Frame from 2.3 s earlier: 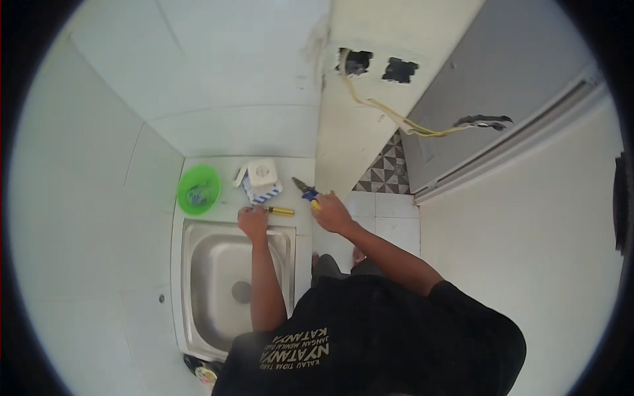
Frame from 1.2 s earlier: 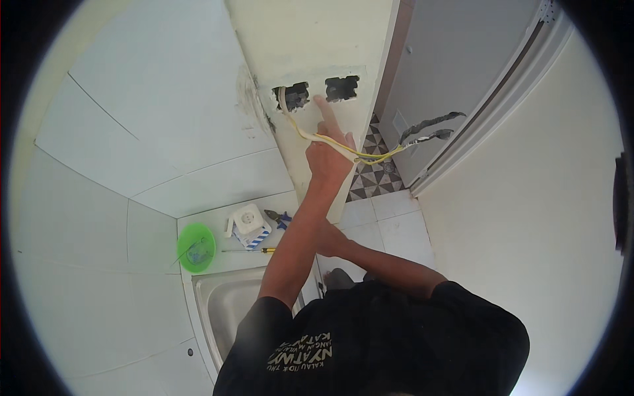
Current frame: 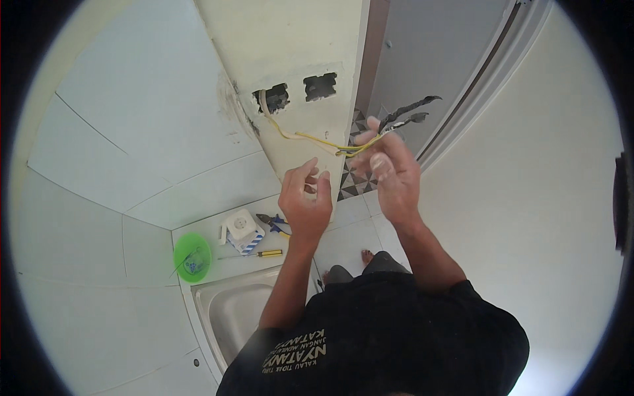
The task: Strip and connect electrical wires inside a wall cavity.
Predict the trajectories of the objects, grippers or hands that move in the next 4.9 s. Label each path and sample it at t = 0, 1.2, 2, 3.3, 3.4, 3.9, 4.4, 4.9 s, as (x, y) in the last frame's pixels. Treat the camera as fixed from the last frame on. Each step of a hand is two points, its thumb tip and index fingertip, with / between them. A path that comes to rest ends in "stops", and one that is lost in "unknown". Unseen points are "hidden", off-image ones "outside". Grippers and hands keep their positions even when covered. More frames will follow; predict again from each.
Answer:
white-sheathed electrical cable with colored wires: (345, 148) (340, 157) (326, 174) (310, 178) (312, 178) (318, 169) (340, 159) (336, 171)
left hand: (330, 175)/(319, 162) (330, 152)/(332, 146) (330, 159)/(327, 148) (302, 164)/(303, 169) (303, 164)/(306, 167) (304, 162)/(310, 165) (312, 167)/(316, 167) (348, 187)/(345, 185)
right hand: (372, 153)/(367, 134) (383, 158)/(373, 160) (355, 186)/(361, 177) (332, 170)/(339, 162) (334, 187)/(343, 174) (334, 185)/(346, 179) (363, 177)/(368, 174) (358, 175)/(368, 194)

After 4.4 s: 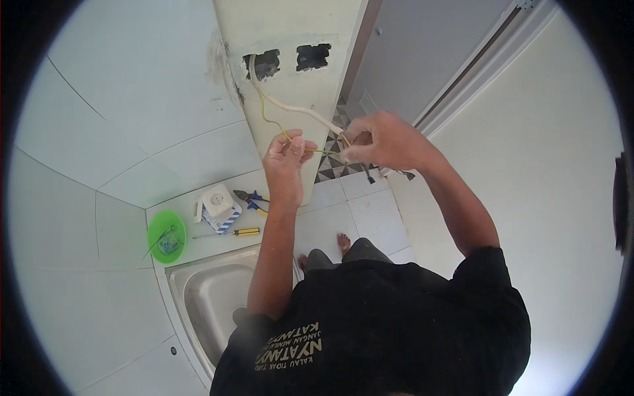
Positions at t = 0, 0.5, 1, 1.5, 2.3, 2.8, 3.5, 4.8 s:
white-sheathed electrical cable with colored wires: (329, 129) (326, 139) (300, 116) (270, 110) (279, 104) (290, 98) (261, 131) (257, 139)
left hand: (298, 138)/(301, 138) (334, 159)/(331, 158) (320, 145)/(326, 144) (316, 143)/(315, 148) (265, 169)/(263, 172) (270, 160)/(266, 159) (300, 167)/(303, 166) (259, 144)/(262, 145)
right hand: (352, 148)/(357, 147) (350, 143)/(359, 163) (362, 98)/(339, 125) (238, 89)/(288, 97) (267, 19)/(308, 29) (295, 9)/(340, 26) (215, 206)/(199, 187) (253, 95)/(247, 103)

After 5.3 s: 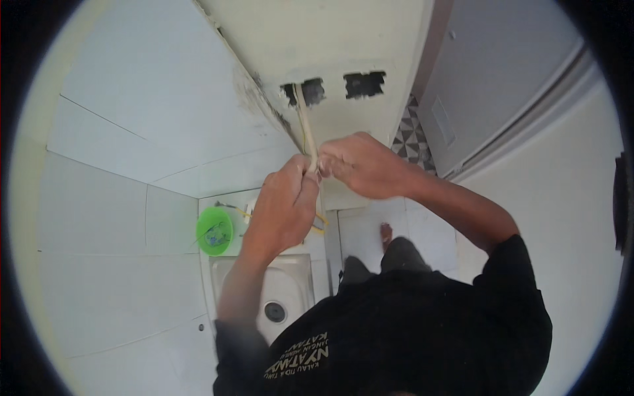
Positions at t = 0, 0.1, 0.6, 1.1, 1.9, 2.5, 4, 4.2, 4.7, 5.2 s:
white-sheathed electrical cable with colored wires: (313, 161) (312, 154) (317, 141) (300, 121) (299, 95) (303, 98) (317, 129) (321, 144) (304, 144) (288, 123)
left hand: (312, 174)/(307, 179) (310, 176)/(300, 182) (266, 166)/(231, 168) (222, 166)/(201, 172) (295, 128)/(293, 100) (286, 133)/(297, 111) (303, 162)/(303, 153) (304, 126)/(324, 128) (259, 130)/(279, 115) (272, 83)/(273, 96)
right hand: (322, 164)/(331, 167) (324, 170)/(334, 167) (370, 145)/(372, 142) (402, 125)/(411, 122) (321, 102)/(300, 81) (338, 115)/(324, 103) (356, 131)/(333, 133) (352, 137)/(321, 130) (290, 157)/(288, 160) (280, 110)/(275, 124)

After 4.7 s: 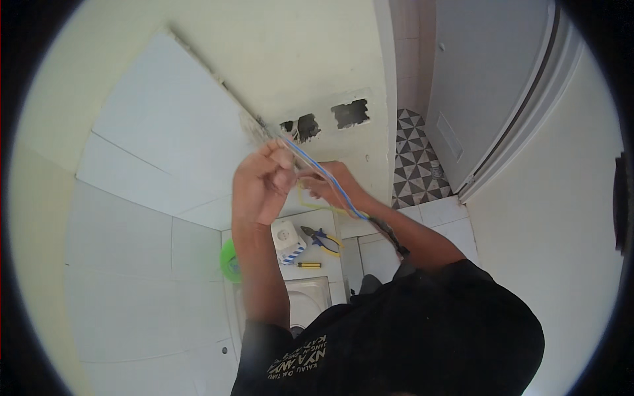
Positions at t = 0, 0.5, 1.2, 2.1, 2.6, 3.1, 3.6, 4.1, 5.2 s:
white-sheathed electrical cable with colored wires: (312, 166) (297, 150) (294, 114) (307, 168) (326, 179) (324, 158) (320, 154) (311, 171) (317, 152)
left hand: (271, 155)/(287, 143) (279, 116)/(282, 127) (283, 99)/(282, 115) (298, 229)/(301, 221) (336, 225)/(334, 221) (325, 211)/(321, 205) (281, 209)/(273, 199) (306, 166)/(315, 154) (309, 148)/(307, 131)
right hand: (303, 180)/(301, 183) (290, 139)/(287, 151) (301, 155)/(298, 153) (308, 161)/(304, 162) (338, 244)/(328, 237) (384, 228)/(384, 237) (387, 246)/(391, 248) (329, 266)/(329, 258) (315, 141)/(312, 132)

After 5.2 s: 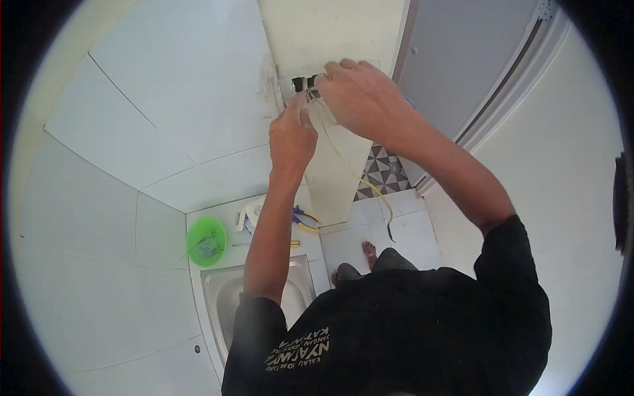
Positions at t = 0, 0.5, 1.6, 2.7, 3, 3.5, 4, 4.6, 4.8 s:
blue and yellow pliers: (302, 218) (302, 218) (302, 218) (302, 218) (302, 218) (302, 218) (294, 215) (288, 215) (339, 243)
white-sheathed electrical cable with colored wires: (319, 114) (314, 115) (317, 90) (330, 123) (345, 134) (324, 125) (331, 112) stops
left hand: (305, 114)/(304, 98) (297, 113)/(300, 99) (310, 110)/(302, 98) (280, 131)/(277, 132) (278, 139)/(273, 137) (300, 138)/(287, 128) (220, 236)/(212, 229) (337, 171)/(322, 163) (354, 110)/(330, 111)
right hand: (330, 96)/(327, 89) (316, 122)/(331, 118) (333, 86)/(325, 84) (323, 85)/(306, 92) (320, 87)/(306, 93) (334, 131)/(325, 124) (299, 229)/(294, 220) (300, 231)/(296, 216) (339, 251)/(336, 232)

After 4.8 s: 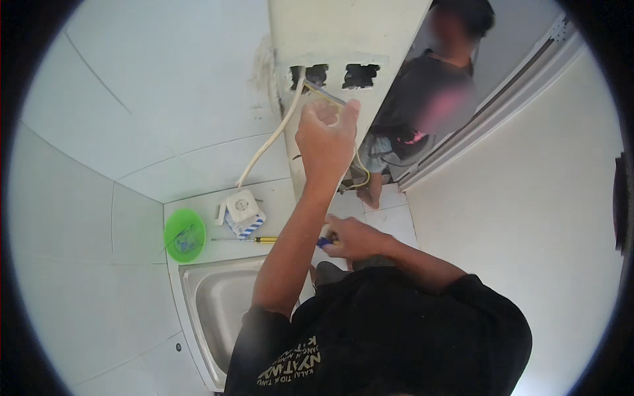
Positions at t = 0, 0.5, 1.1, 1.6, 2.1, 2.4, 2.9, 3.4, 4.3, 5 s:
blue and yellow pliers: (325, 241) (395, 153) (343, 83) (346, 80) (339, 75) (345, 81) (347, 78) (341, 70) (344, 76) (347, 71)
white-sheathed electrical cable with colored wires: (332, 101) (308, 110) (303, 109) (300, 109) (287, 120) (288, 121) (284, 124) stops
left hand: (358, 106)/(331, 103) (312, 95)/(317, 105) (309, 95)/(321, 97) (307, 96)/(320, 98) (299, 94)/(314, 99) (298, 98)/(314, 102) unknown
right hand: (326, 252)/(323, 231) (407, 185)/(397, 175) (352, 104)/(358, 100) (353, 98)/(359, 92) (365, 89)/(359, 81) (357, 104)/(359, 99) (366, 98)/(357, 90) (362, 79)/(360, 72) (356, 96)/(359, 90) (362, 93)/(367, 86)

